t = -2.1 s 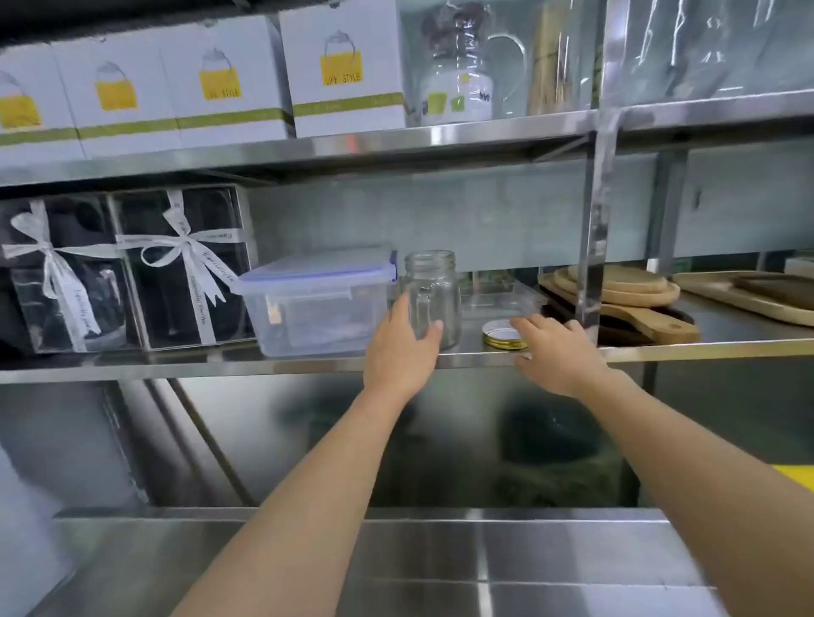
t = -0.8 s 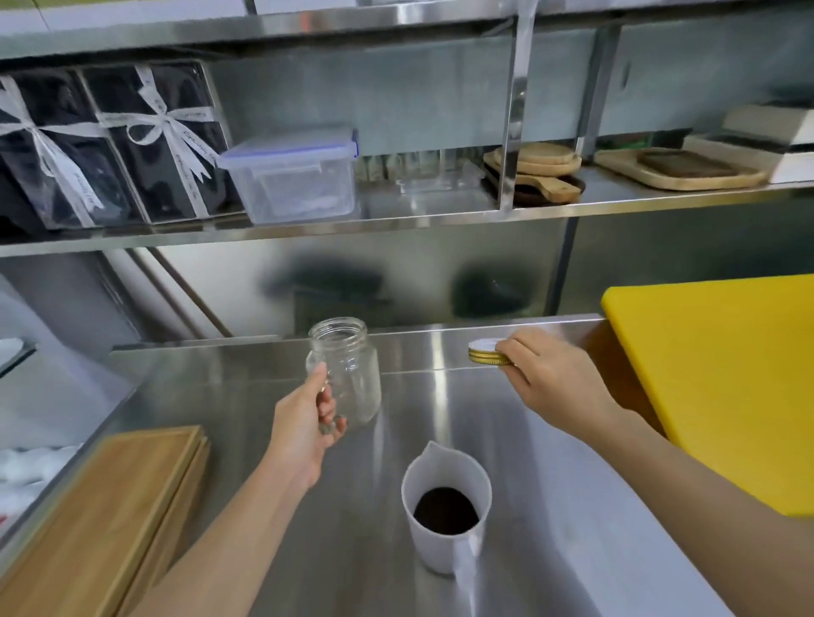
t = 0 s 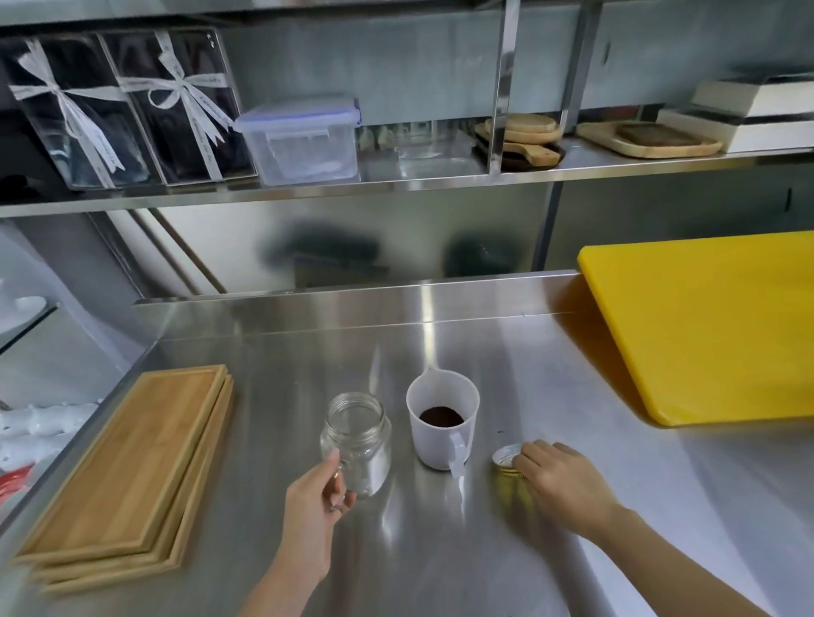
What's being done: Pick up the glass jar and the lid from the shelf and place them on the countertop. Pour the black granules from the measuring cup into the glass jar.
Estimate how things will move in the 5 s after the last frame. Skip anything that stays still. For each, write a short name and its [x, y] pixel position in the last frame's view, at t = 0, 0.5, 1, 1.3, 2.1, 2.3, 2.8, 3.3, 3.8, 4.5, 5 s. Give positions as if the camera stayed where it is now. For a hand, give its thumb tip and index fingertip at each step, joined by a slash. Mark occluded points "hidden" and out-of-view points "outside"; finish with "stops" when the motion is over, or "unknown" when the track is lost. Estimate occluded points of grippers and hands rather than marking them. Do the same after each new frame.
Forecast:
glass jar with handle: [359, 444] [361, 469] [359, 468] [359, 468] [365, 476] [367, 485] [366, 490] stops
gold metal jar lid: [513, 459] [507, 479] hidden hidden [506, 484] stops
translucent plastic measuring cup: [443, 419] [443, 419] [444, 417] [448, 417] [445, 418] [434, 399] [416, 385] [388, 398] [377, 400] [373, 401] [369, 399]
left hand: [340, 452]/[341, 487] [341, 479]/[343, 518] [346, 478]/[346, 533] [347, 482]/[346, 535] [352, 483]/[336, 544] [346, 493]/[335, 553] stops
right hand: [533, 484]/[520, 473] [520, 535]/[509, 519] [449, 458]/[458, 465] [466, 436]/[471, 449] [459, 380]/[459, 388] [448, 358]/[436, 355] [400, 350]/[396, 350] [356, 374]/[364, 375] [344, 390]/[357, 390] [342, 398]/[355, 398] [334, 401]/[352, 401]

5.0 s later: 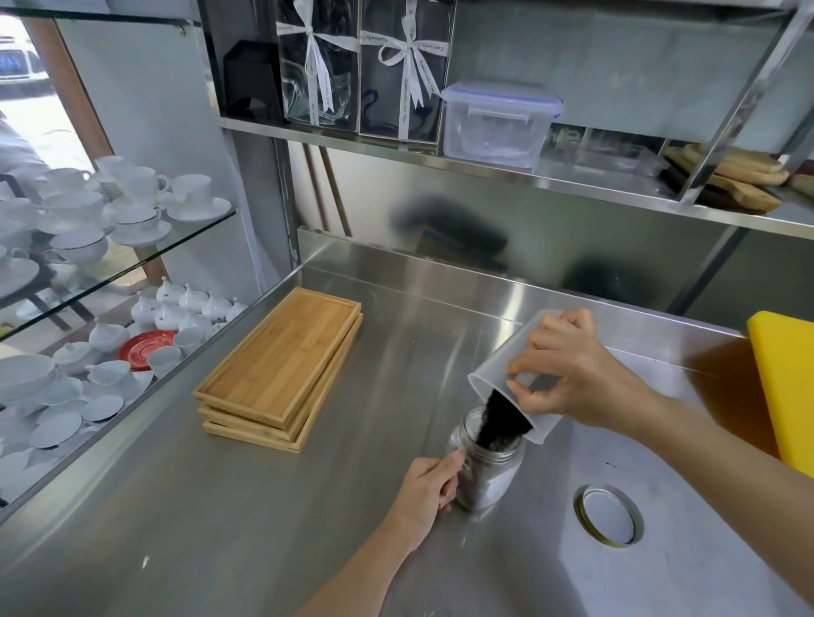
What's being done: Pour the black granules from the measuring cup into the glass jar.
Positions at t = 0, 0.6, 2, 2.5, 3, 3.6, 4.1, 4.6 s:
translucent plastic measuring cup: [525, 378] [519, 373] [512, 379] [514, 383] [515, 378] [512, 379] stops
right hand: [507, 366]/[517, 373] [503, 367]/[512, 368] [497, 379]/[507, 380] [497, 376]/[506, 381] [497, 371]/[509, 376] [492, 373]/[508, 381] [484, 375]/[503, 384] [486, 383]/[502, 389]

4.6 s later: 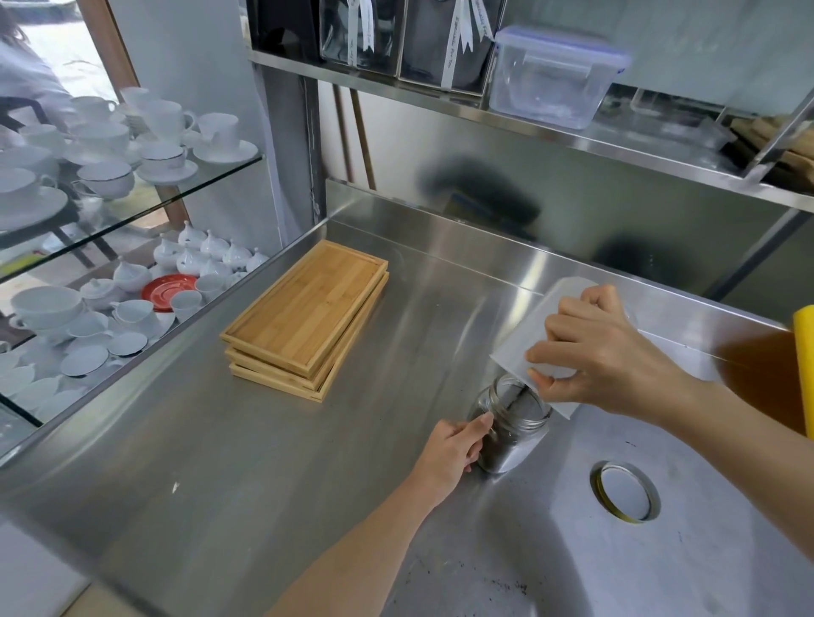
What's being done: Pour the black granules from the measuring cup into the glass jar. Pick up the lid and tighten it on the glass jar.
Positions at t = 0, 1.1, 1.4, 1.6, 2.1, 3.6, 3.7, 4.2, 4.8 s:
translucent plastic measuring cup: [549, 346] [549, 344] [550, 347] [552, 347] [557, 351] [577, 346] [586, 346] [603, 392] [592, 386]
right hand: [528, 349]/[543, 357] [529, 349]/[544, 357] [532, 354]/[544, 361] [534, 355]/[546, 362] [543, 363]/[550, 366] [564, 340]/[567, 345] [586, 330]/[586, 336] [649, 368]/[646, 386] [625, 403]/[623, 410]

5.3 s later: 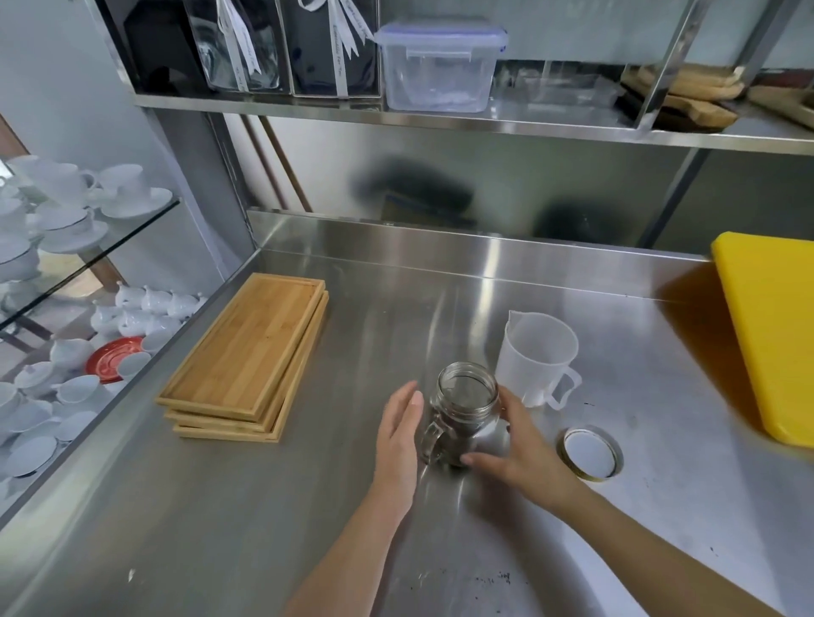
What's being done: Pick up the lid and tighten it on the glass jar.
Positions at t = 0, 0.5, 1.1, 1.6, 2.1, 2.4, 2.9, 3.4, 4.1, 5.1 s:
glass jar with handle: [463, 416] [475, 420] [488, 433] [500, 435] [472, 433] [473, 425] [480, 431] [504, 447] [492, 463] [489, 463]
gold metal jar lid: [590, 453] [590, 453] [590, 453] [590, 453] [590, 453] [590, 453] [590, 453] [590, 453] [590, 453] [555, 438]
left hand: [423, 395]/[428, 385] [457, 416]/[464, 394] [407, 350]/[418, 345] [487, 374]/[502, 393] [474, 396]/[495, 405] [473, 392]/[502, 406] [485, 398]/[492, 404] [466, 388]/[490, 407] [457, 413]/[493, 430] [476, 404]/[481, 430]
right hand: [460, 459]/[481, 384] [458, 461]/[479, 383] [475, 474]/[490, 393] [483, 478]/[492, 393] [504, 457]/[471, 384] [524, 376]/[497, 367] [529, 363]/[504, 377] [525, 401]/[498, 408] [512, 413]/[483, 424] [541, 443]/[534, 392]

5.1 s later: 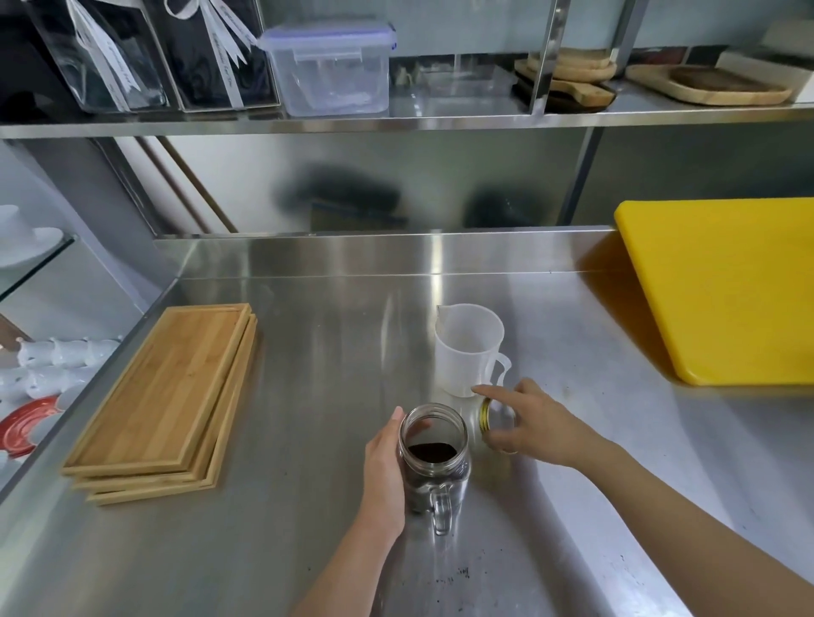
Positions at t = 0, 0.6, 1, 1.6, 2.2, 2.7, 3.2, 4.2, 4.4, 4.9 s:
glass jar with handle: [435, 462] [437, 468] [436, 472] [436, 477] [435, 476] [437, 474] [439, 474] [433, 480] stops
gold metal jar lid: [493, 424] [447, 399] [434, 422] [427, 436] [426, 436] [424, 442] [422, 449] [418, 445] stops
left hand: [411, 407]/[426, 429] [402, 403]/[432, 416] [402, 410]/[437, 417] [400, 407]/[434, 421] [446, 484]/[427, 418] [468, 481]/[433, 411] [469, 479]/[431, 411] [469, 486]/[435, 412] stops
right hand: [481, 432]/[469, 383] [440, 427]/[470, 401] [433, 450]/[425, 395] [430, 465]/[409, 404] [421, 470]/[393, 405] [436, 470]/[386, 414] [445, 456]/[377, 431] [420, 469]/[395, 414] [415, 477]/[390, 406] [406, 460]/[408, 389]

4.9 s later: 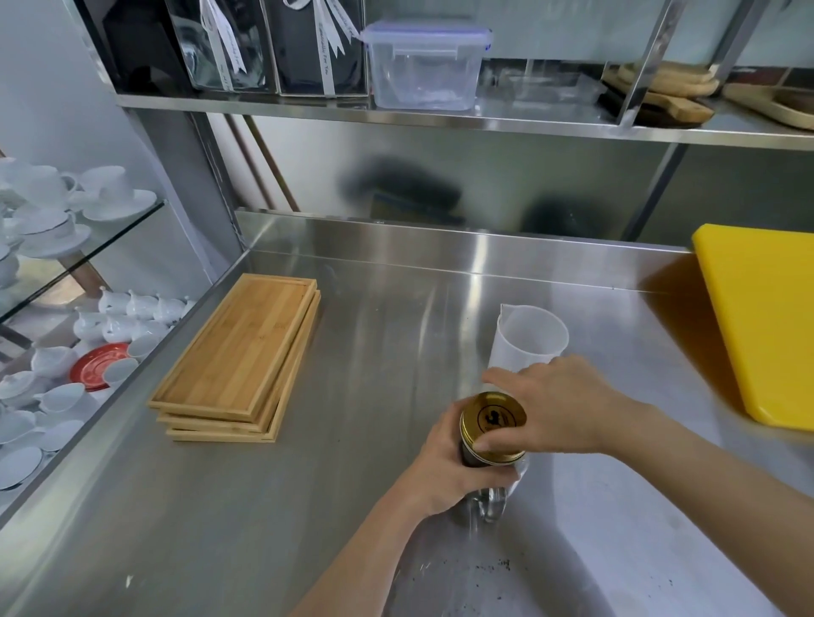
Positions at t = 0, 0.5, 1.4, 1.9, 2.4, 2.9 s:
glass jar with handle: [490, 468] [489, 468] [489, 468] [489, 471] [498, 483] [503, 496]
left hand: [518, 480]/[497, 409] [517, 480]/[496, 409] [518, 478]/[500, 406] [503, 486]/[498, 416] [532, 479]/[503, 425] [533, 479]/[496, 416]
right hand: [472, 442]/[475, 377] [477, 452]/[475, 392] [476, 457]/[455, 379] [478, 459]/[475, 419] [473, 451]/[484, 421] [469, 448]/[492, 426]

